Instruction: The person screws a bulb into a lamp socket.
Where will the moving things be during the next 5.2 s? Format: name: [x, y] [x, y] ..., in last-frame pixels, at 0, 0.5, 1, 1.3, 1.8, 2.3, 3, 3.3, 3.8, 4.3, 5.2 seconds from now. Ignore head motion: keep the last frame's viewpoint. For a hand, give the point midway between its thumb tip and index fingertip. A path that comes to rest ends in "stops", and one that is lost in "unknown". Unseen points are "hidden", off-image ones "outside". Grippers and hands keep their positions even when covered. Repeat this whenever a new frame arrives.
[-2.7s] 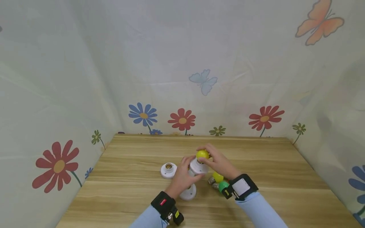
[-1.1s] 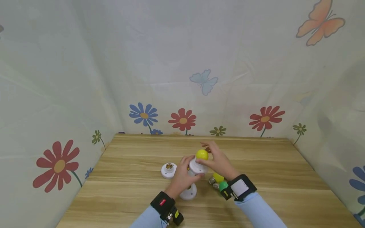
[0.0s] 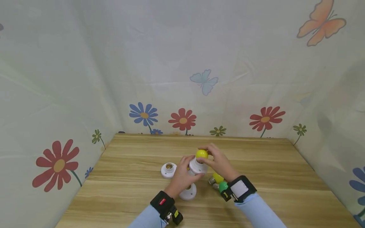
yellow light bulb: [202, 155] [200, 155] [200, 155] [200, 155] [200, 155] [200, 154] [200, 155] [200, 154] [199, 154] [197, 153] [151, 131]
white lamp socket: [198, 166] [198, 166] [197, 167] [197, 167] [198, 166] [196, 166] [197, 166] [197, 165] [196, 165] [195, 163] [153, 139]
left hand: [202, 162] [201, 162] [201, 162] [201, 162] [203, 162] [201, 161] [202, 162] [201, 162] [200, 161] [198, 159] [158, 139]
right hand: [200, 153] [200, 152] [199, 154] [198, 153] [198, 153] [198, 151] [198, 153] [197, 153] [197, 152] [221, 141] [228, 163]

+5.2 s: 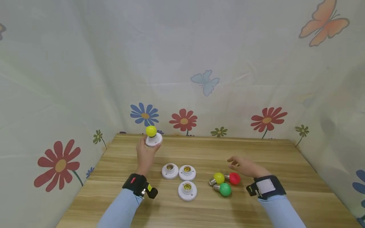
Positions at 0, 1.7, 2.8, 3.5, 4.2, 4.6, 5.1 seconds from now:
yellow light bulb: [151, 132] [143, 150] stops
white lamp socket: [153, 139] [144, 158] stops
white lamp socket: [170, 170] [170, 171] [190, 142] [200, 160] stops
green light bulb: [225, 189] [225, 189] [225, 189] [225, 189] [223, 188] [217, 154] [199, 147]
left hand: [159, 140] [167, 175] [194, 142] [203, 158] stops
right hand: [229, 164] [225, 167] [224, 167] [224, 168] [224, 183] [217, 154] [199, 146]

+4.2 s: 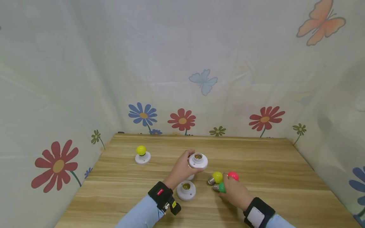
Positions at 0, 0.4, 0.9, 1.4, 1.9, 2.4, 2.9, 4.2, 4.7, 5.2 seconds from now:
green light bulb: [221, 187] [215, 154] [198, 147] [197, 151] [199, 152] [199, 153] stops
right hand: [222, 182] [215, 154] [197, 146] [197, 151] [199, 152] [200, 151] [200, 152] stops

